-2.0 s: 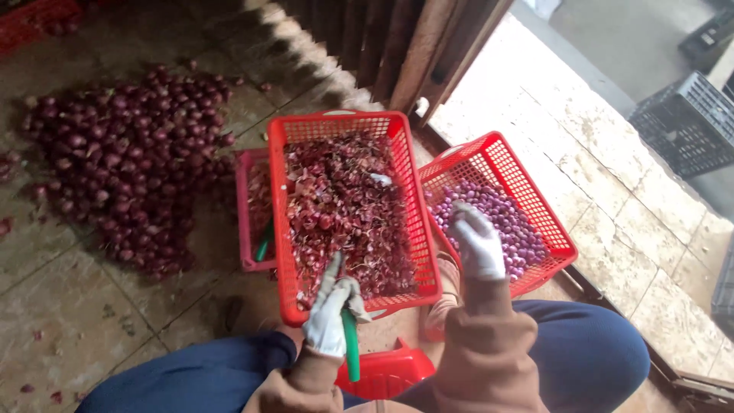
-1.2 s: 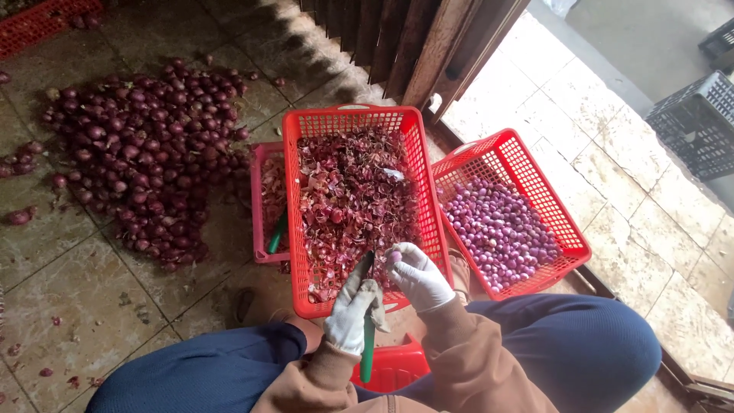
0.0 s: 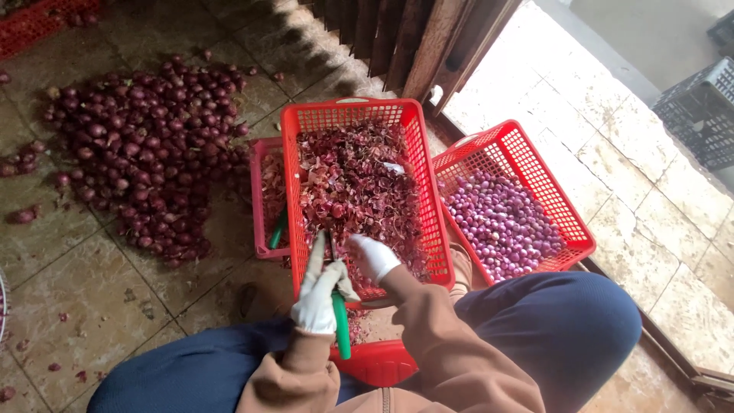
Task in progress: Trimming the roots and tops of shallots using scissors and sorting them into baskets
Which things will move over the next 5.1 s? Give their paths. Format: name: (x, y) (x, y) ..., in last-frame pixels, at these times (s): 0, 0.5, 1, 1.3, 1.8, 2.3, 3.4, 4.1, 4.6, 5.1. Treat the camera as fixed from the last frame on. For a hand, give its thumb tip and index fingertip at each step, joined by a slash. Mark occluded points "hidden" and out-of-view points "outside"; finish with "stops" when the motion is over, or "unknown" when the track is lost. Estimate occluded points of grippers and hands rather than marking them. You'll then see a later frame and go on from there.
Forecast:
green-handled knife: (337, 296) (358, 289) (359, 294) (363, 293) (363, 293) (364, 297) (367, 290) (365, 293) (367, 297) (361, 305)
small purple shallot: hidden (371, 229) (374, 237) (377, 235) (377, 246) (377, 247) (380, 251) (381, 253) (377, 245) (377, 247)
left hand: (336, 266)/(323, 234) (367, 275)/(361, 243) (364, 268)/(353, 233) (373, 276)/(369, 243) (370, 275)/(370, 253) (374, 277)/(373, 241) (378, 284)/(367, 244) (376, 284)/(373, 248) (376, 286)/(371, 245) (368, 283)/(370, 243)
right hand: (359, 260)/(344, 245) (371, 255)/(370, 210) (372, 243)/(373, 215) (372, 246)/(371, 222) (375, 251)/(372, 236) (377, 243)/(379, 234) (383, 253)/(374, 239) stops

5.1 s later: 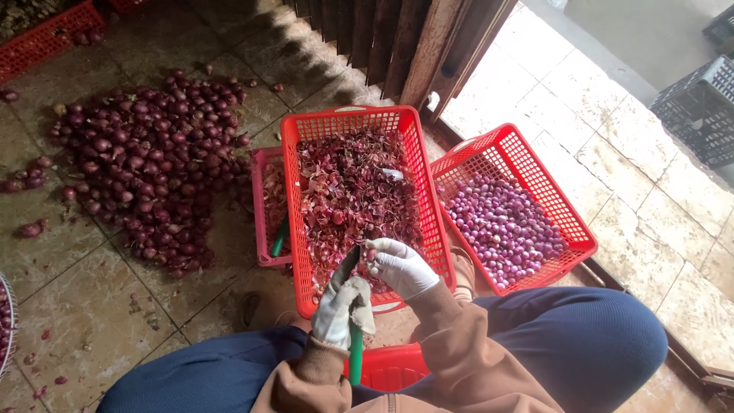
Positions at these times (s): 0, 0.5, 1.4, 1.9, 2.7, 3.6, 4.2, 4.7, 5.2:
green-handled knife: (356, 312) (358, 314) (360, 311) (365, 306) (358, 313) (344, 310) (333, 304) (358, 302) (347, 306)
left hand: (362, 290)/(362, 250) (364, 293)/(367, 254) (363, 288)/(362, 253) (375, 291)/(367, 253) (362, 290)/(363, 250) (341, 282)/(337, 248) (331, 265)/(322, 256) (367, 286)/(359, 250) (348, 277)/(330, 243)
right hand: (380, 257)/(373, 244) (374, 253)/(369, 242) (379, 258)/(371, 245) (382, 258)/(379, 249) (380, 257)/(373, 244) (446, 222)/(438, 210) (347, 288)/(346, 287) (367, 264)/(363, 247) (362, 251)/(361, 236)

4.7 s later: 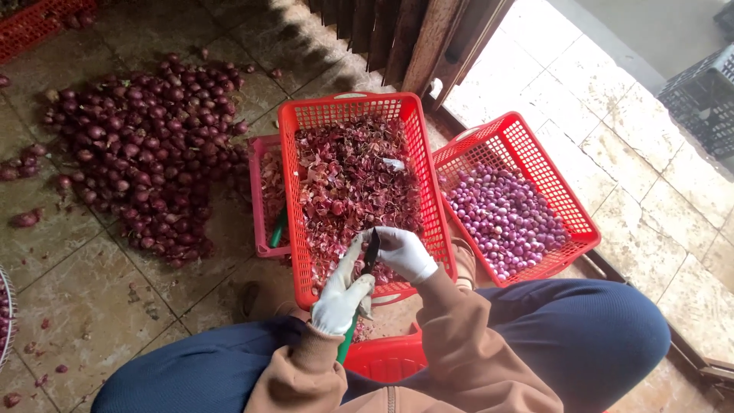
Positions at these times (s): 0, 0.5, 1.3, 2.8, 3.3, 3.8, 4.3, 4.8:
green-handled knife: (359, 294) (348, 298) (355, 302) (361, 304) (360, 306) (351, 305) (304, 298) (299, 285)
small purple shallot: (376, 241) (368, 237) (365, 256) (371, 249) (371, 247) (362, 240) (367, 242) (371, 244)
left hand: (368, 277)/(360, 241) (349, 268)/(331, 233) (363, 281)/(369, 252) (366, 284)/(370, 245) (363, 286)/(366, 244) (352, 278)/(351, 249) (306, 268)/(276, 232) (295, 258)/(298, 258)
right hand: (368, 256)/(364, 238) (363, 242)/(362, 227) (374, 252)/(369, 246) (377, 250)/(371, 244) (380, 249)/(372, 241) (381, 243)/(368, 229) (367, 256)/(364, 247) (341, 259)/(339, 258)

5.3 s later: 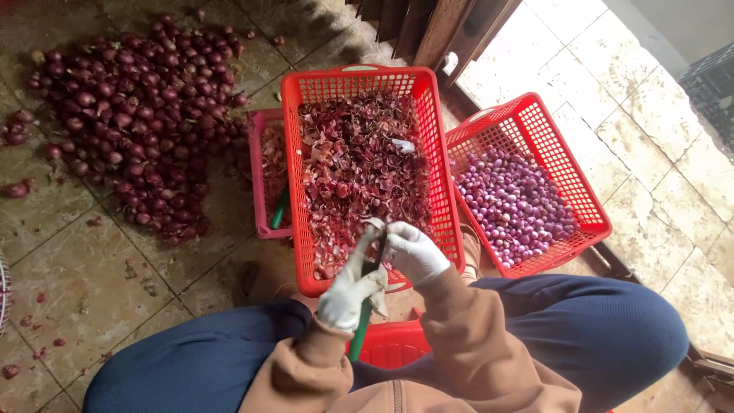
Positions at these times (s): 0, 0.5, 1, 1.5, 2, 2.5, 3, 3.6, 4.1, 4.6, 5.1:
small purple shallot: (382, 234) (388, 250) (386, 248) (384, 241) (375, 244) (391, 237) (383, 241) (388, 241) (397, 238) (386, 243) (393, 244)
left hand: (378, 277)/(369, 230) (391, 274)/(384, 240) (385, 270)/(386, 245) (378, 267)/(369, 229) (369, 258)/(361, 234) (391, 276)/(382, 239) (379, 267)/(376, 239) (375, 271)/(386, 248) (390, 285)/(390, 245) (376, 274)/(384, 243) (392, 281)/(386, 241)
right hand: (385, 236)/(386, 229) (390, 244)/(385, 246) (382, 245)/(384, 238) (388, 242)/(389, 234) (382, 243)/(381, 233) (388, 245)/(391, 218) (380, 252)/(393, 210) (396, 248)/(386, 224) (401, 247)/(395, 228) (398, 245)/(390, 232) (397, 248)/(396, 239)

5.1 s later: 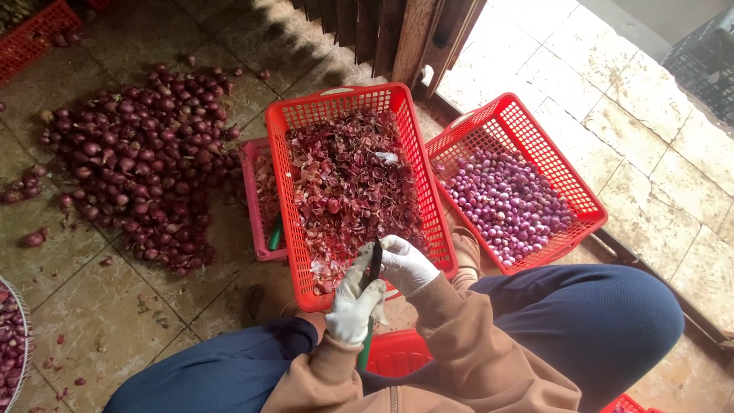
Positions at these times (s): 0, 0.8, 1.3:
left hand: (381, 288)/(373, 249) (372, 285)/(373, 252) (364, 283)/(363, 246)
right hand: (383, 255)/(382, 247) (378, 257)/(373, 234) (380, 254)/(373, 240)

